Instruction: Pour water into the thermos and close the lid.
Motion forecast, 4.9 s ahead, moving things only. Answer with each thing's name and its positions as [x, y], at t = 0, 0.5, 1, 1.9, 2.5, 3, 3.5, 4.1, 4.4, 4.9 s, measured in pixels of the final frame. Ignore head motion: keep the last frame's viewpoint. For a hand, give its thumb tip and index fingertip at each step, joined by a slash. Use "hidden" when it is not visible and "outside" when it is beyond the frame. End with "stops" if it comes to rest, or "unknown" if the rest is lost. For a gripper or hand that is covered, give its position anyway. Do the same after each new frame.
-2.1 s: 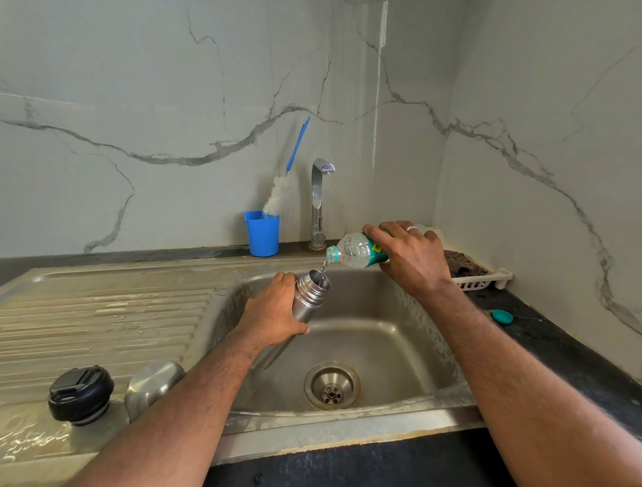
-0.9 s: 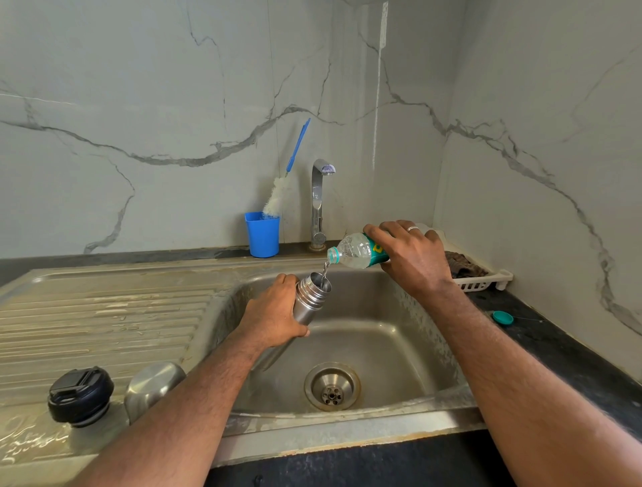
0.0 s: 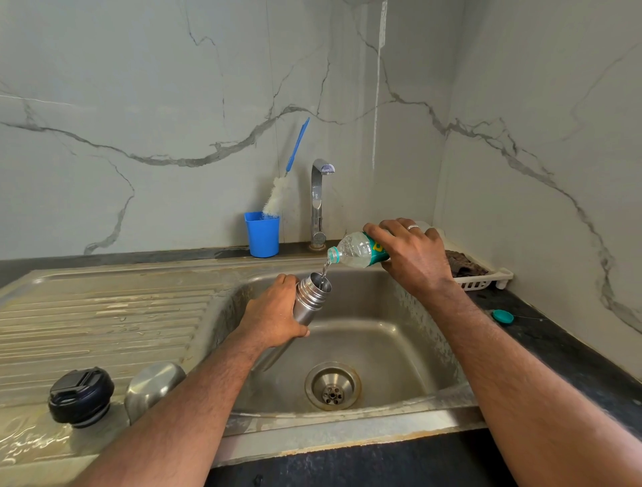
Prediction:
right hand: [389, 265]/[372, 228] [386, 262]/[370, 228] [387, 262]/[370, 228] [389, 262]/[371, 229] [390, 258]/[373, 227] [390, 260]/[371, 228] [392, 258]/[371, 227] [401, 255]/[373, 227] [397, 255]/[371, 227] [389, 261]/[364, 228]

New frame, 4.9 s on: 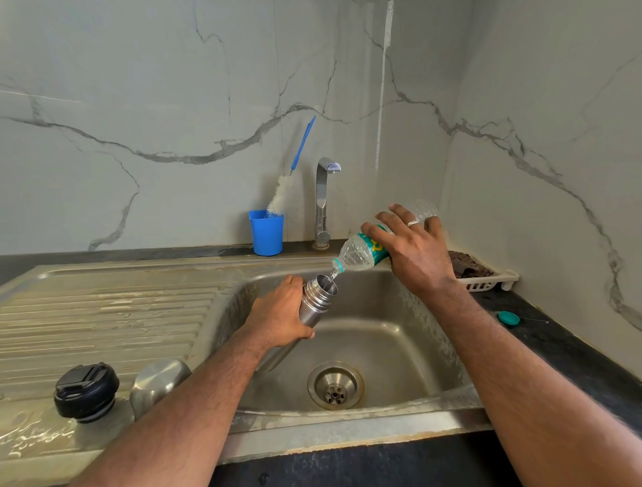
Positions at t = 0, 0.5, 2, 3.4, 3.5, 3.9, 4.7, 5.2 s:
steel thermos body: [301, 322] [301, 324] [300, 287] [108, 275] [92, 277] stops
clear plastic water bottle with green label: [383, 240] [375, 236] [357, 267] [204, 285] [206, 283] [275, 266] [397, 301] [352, 295]
small teal bottle cap: [509, 318] [509, 318] [509, 318] [509, 318] [509, 318] [509, 318] [442, 280] [402, 256]
left hand: [318, 334]/[306, 287] [320, 335]/[309, 290] [322, 286]/[300, 252] [126, 260]/[62, 229] [109, 239]/[21, 216] [303, 278]/[273, 248] [425, 324]/[405, 274] [378, 309]/[362, 278]
right hand: [394, 260]/[370, 228] [386, 259]/[359, 230] [345, 288]/[351, 246] [188, 303]/[208, 260] [190, 301]/[210, 259] [259, 301]/[279, 262] [507, 318]/[493, 311] [402, 249]/[407, 258]

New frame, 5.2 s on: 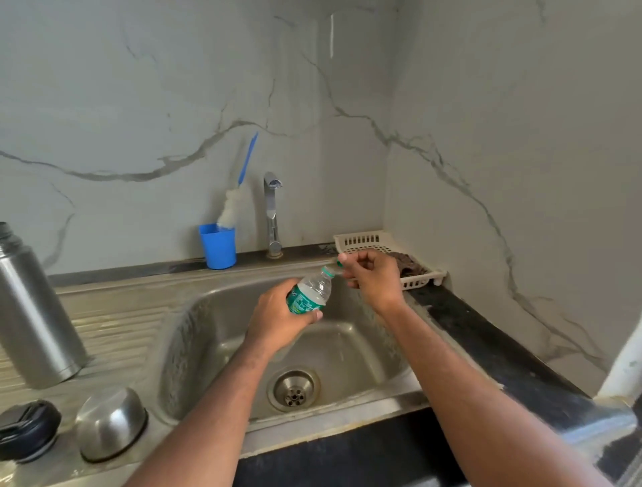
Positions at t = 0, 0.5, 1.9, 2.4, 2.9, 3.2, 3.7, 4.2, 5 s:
clear plastic water bottle with green label: [299, 303] [295, 305] [286, 304] [209, 261] [175, 232] stops
small teal bottle cap: [341, 264] [333, 274] [304, 252] [193, 207] [167, 192] [162, 192] stops
left hand: [323, 314]/[308, 286] [318, 317]/[310, 284] [315, 295]/[291, 263] [210, 259]/[189, 235] [174, 278]/[160, 274] [170, 281]/[156, 278] [172, 277]/[159, 277] [160, 293]/[150, 294] [10, 393]/outside
right hand: [341, 257]/[346, 265] [338, 282]/[330, 265] [322, 260]/[319, 281] [202, 280]/[212, 254] [166, 250]/[185, 229] [160, 249]/[183, 231] [170, 245]/[188, 220] [172, 281]/[172, 281] [33, 436]/[56, 381]

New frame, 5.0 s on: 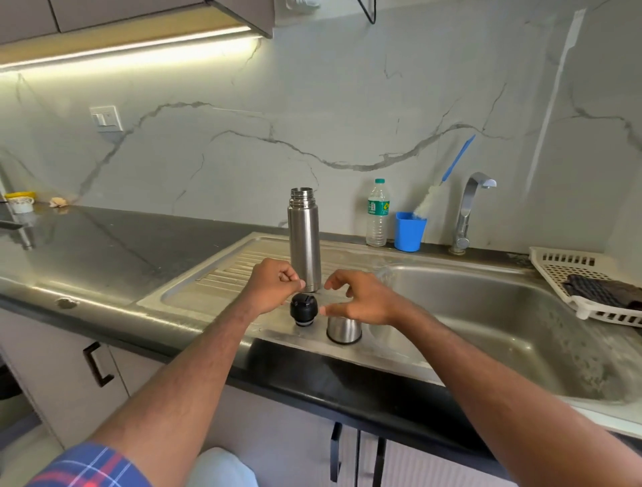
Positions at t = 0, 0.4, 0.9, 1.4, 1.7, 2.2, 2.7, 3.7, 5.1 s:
steel thermos body: [304, 241] [304, 241] [315, 241] [394, 260] [390, 270] [392, 277] [392, 281] [393, 280] [391, 287]
black thermos stopper: [304, 308] [301, 296] [374, 227] [441, 223] [419, 212] [401, 221] [401, 231] [401, 227] [400, 235]
left hand: [301, 285]/[296, 287] [287, 251]/[280, 245] [337, 237]/[312, 221] [410, 265]/[397, 240] [402, 278]/[395, 248] [406, 282]/[400, 251] [406, 285]/[402, 256] [408, 283]/[403, 253] [397, 294]/[402, 263]
right hand: [319, 309]/[324, 286] [293, 303]/[296, 283] [370, 228]/[377, 213] [441, 224]/[450, 208] [418, 214]/[426, 198] [399, 226]/[400, 210] [405, 225]/[399, 212] [381, 236]/[392, 220] [393, 240]/[389, 223]

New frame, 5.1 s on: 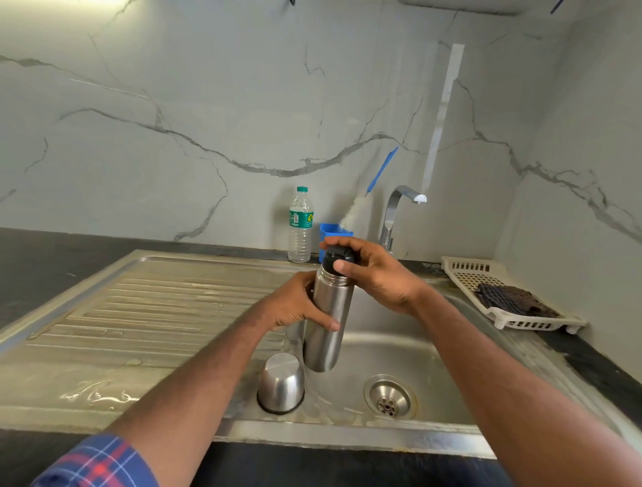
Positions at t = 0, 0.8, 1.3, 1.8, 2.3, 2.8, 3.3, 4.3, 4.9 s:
steel thermos body: [328, 317] [324, 320] [321, 308] [338, 328] [340, 330] [337, 326] [339, 325] [346, 325] [347, 325]
black thermos stopper: [340, 258] [334, 261] [324, 254] [356, 277] hidden hidden hidden hidden hidden
steel thermos cup lid: [281, 383] [281, 383] [281, 380] [379, 245] [361, 277] [361, 277] [360, 274] [363, 270] [367, 271]
left hand: [337, 328]/[339, 288] [336, 328]/[334, 289] [332, 322]/[326, 285] [355, 336]/[348, 295] [364, 335]/[355, 295] [363, 333]/[350, 295] [362, 332]/[350, 293] [368, 328]/[355, 293] [370, 328]/[359, 293]
right hand: [334, 266]/[325, 244] [343, 311]/[348, 296] [270, 402]/[279, 348] [375, 246]/[384, 223] [363, 282]/[363, 259] [353, 267]/[370, 264] [363, 273]/[365, 255] [366, 273]/[363, 249] [360, 280]/[373, 250]

